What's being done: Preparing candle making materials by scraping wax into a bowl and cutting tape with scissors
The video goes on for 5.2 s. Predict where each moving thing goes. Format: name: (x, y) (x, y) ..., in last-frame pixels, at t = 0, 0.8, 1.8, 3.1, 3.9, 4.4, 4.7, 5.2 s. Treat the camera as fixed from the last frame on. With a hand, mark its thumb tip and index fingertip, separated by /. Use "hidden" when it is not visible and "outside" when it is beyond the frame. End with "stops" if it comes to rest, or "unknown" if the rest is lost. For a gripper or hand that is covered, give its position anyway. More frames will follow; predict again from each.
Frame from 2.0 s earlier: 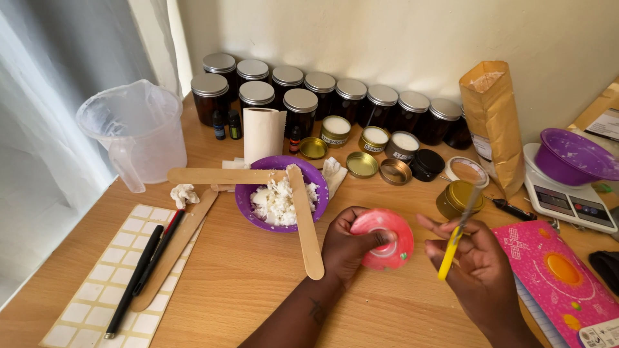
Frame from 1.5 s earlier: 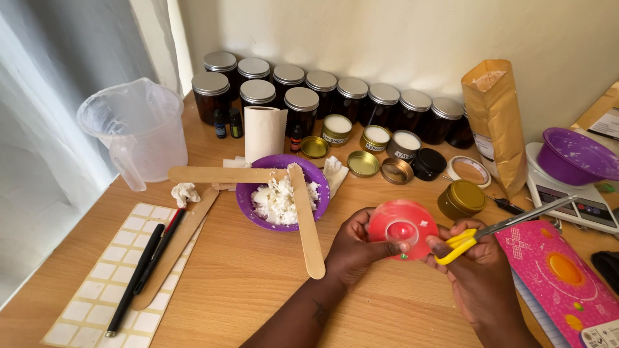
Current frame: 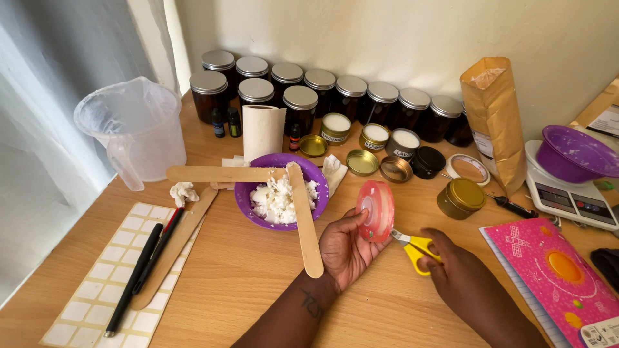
pink-red tape roll: (375, 212) (393, 230) (392, 231) (395, 235) (397, 240) (399, 243) (396, 242) (399, 246)
yellow-handled scissors: (399, 237) (382, 241) stops
left hand: (369, 213)/(373, 208) (392, 222)/(391, 220) (387, 225)/(389, 216) (390, 226)/(396, 225) (394, 232)/(397, 226) (396, 232)/(400, 231) (393, 235)/(397, 228) (398, 240)/(400, 231)
right hand: (425, 259)/(421, 232) (410, 254)/(419, 230) (408, 252)/(414, 231) (415, 247)/(421, 232) (414, 255)/(420, 238) (432, 251)/(429, 244) (416, 259)/(417, 242) (429, 245)/(429, 240)

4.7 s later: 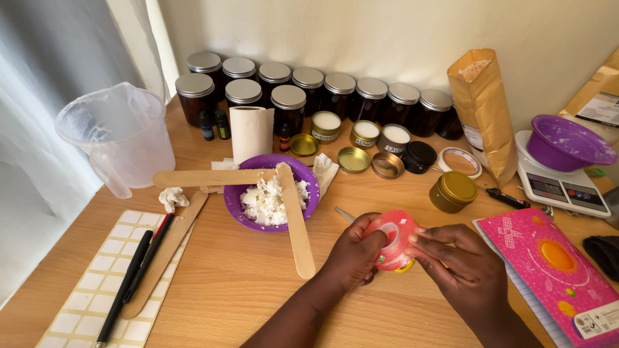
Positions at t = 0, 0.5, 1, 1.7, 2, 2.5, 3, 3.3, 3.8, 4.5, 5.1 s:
pink-red tape roll: (391, 240) (394, 244) (391, 239) (392, 240) (386, 232) (382, 232) (379, 225) (373, 214) (360, 208) (352, 207) (354, 208)
yellow-handled scissors: (375, 240) (375, 240) (375, 240) (375, 240) (375, 240) (375, 240) (375, 240) (380, 242) (409, 253) (445, 245) (413, 248)
left hand: (387, 232)/(392, 226) (393, 237)/(395, 229) (386, 234)/(389, 224) (388, 234)/(389, 223) (381, 226)/(381, 217) (374, 231)/(377, 218) (370, 223)/(369, 208) (369, 210)/(354, 203) (366, 212)/(352, 191) (364, 210)/(358, 193) (363, 211)/(361, 202)
right hand: (411, 256)/(411, 239) (423, 241)/(423, 236) (419, 256)/(414, 246) (426, 240)/(423, 238) (425, 245)/(419, 224) (414, 252)/(407, 246) (436, 232)/(425, 224) (401, 258)/(399, 237) (443, 271)/(427, 235) (432, 304)/(426, 241) (415, 291)/(417, 245)

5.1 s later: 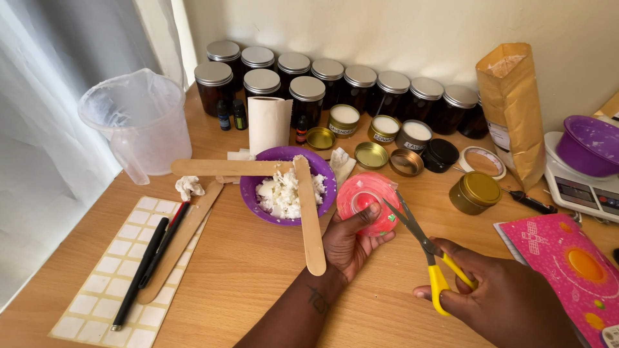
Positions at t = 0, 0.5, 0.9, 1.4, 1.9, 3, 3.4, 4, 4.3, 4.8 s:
pink-red tape roll: (368, 204) (368, 205) (374, 208) (384, 218) (404, 240) (378, 220) (387, 229) stops
yellow-handled scissors: (428, 247) (433, 249) (440, 247) (445, 230) (500, 246) (441, 250) (439, 242) (433, 242) stops
left hand: (378, 207)/(376, 198) (378, 207)/(375, 198) (375, 202)/(379, 199) (384, 211)/(391, 198) (414, 235)/(407, 221) (376, 209)/(383, 214) (389, 217)/(405, 208) (389, 219)/(399, 214) (389, 219)/(401, 212) (388, 217)/(402, 208)
right hand: (430, 293)/(434, 245) (443, 291)/(441, 254) (434, 289)/(438, 240) (422, 268)/(442, 239) (446, 246)/(470, 236) (425, 299)/(443, 246) (430, 285)/(444, 247) (419, 287)/(440, 255) (451, 291)/(441, 258) (452, 289)/(438, 256)

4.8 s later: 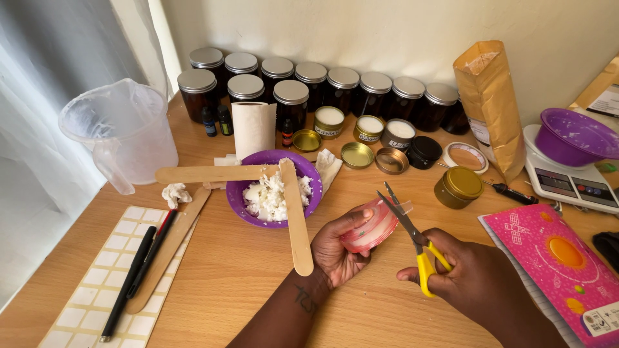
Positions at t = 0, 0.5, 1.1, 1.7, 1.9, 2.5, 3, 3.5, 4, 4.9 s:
pink-red tape roll: (369, 225) (368, 222) (372, 218) (362, 214) (362, 215) (361, 214) (361, 214) (360, 215) (367, 219) (360, 217)
yellow-handled scissors: (418, 240) (421, 233) (445, 229) (428, 251) (434, 250) (426, 250) (427, 249) (434, 247) (430, 244) (434, 256)
left hand: (371, 214)/(385, 205) (368, 211)/(375, 208) (381, 217)/(374, 196) (369, 210)/(365, 196) (370, 212)/(367, 195) (371, 213)/(366, 198) (371, 213)/(362, 198) (368, 213)/(362, 198) (377, 221)/(368, 198) (370, 214)/(370, 196)
right hand: (436, 281)/(421, 250) (433, 268)/(421, 241) (416, 262)/(440, 254) (417, 293)/(443, 274) (430, 287)/(445, 266) (442, 283)/(443, 267) (450, 282)/(446, 267) (424, 278)/(446, 263) (418, 278)/(440, 257) (422, 293)/(454, 287)

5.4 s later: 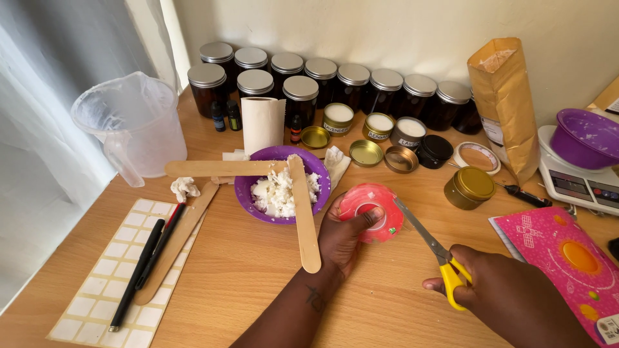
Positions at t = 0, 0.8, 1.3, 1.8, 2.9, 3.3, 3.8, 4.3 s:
pink-red tape roll: (371, 212) (372, 215) (375, 215) (360, 223) (360, 220) (362, 220) (359, 218) (367, 224)
yellow-handled scissors: (441, 253) (450, 236) (446, 234) (455, 232) (389, 260) (393, 257) (409, 249) (400, 257)
left hand: (381, 212)/(373, 192) (383, 212)/(376, 193) (385, 215)/(379, 196) (336, 206)/(354, 213) (341, 204)/(361, 196) (347, 201)/(362, 193) (336, 198)/(357, 194) (355, 207)/(371, 202)
right hand: (460, 290)/(456, 278) (432, 270)/(467, 268) (422, 271)/(457, 253) (423, 272)/(450, 252) (353, 295)/(395, 296) (365, 292)/(403, 297) (381, 282)/(415, 287) (371, 294)/(394, 295)

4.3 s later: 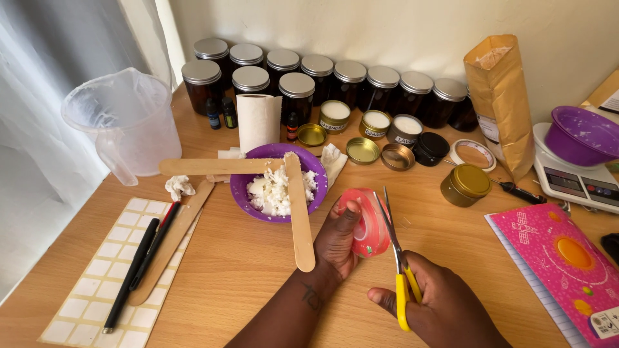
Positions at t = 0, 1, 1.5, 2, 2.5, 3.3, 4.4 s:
pink-red tape roll: (366, 222) (373, 223) (371, 228) (369, 228) (369, 228) (372, 229) (376, 236)
yellow-handled scissors: (399, 255) (431, 242) (419, 251) (412, 253) (411, 252) (423, 247) (422, 255)
left hand: (353, 205)/(369, 199) (362, 195)/(363, 206) (353, 185)/(346, 220) (357, 185)/(348, 218) stops
right hand: (370, 292)/(393, 293) (398, 276)/(442, 286) (403, 291)/(435, 277) (397, 291)/(427, 281) (399, 289)/(420, 278) (402, 281)/(430, 274) (435, 290)/(437, 286)

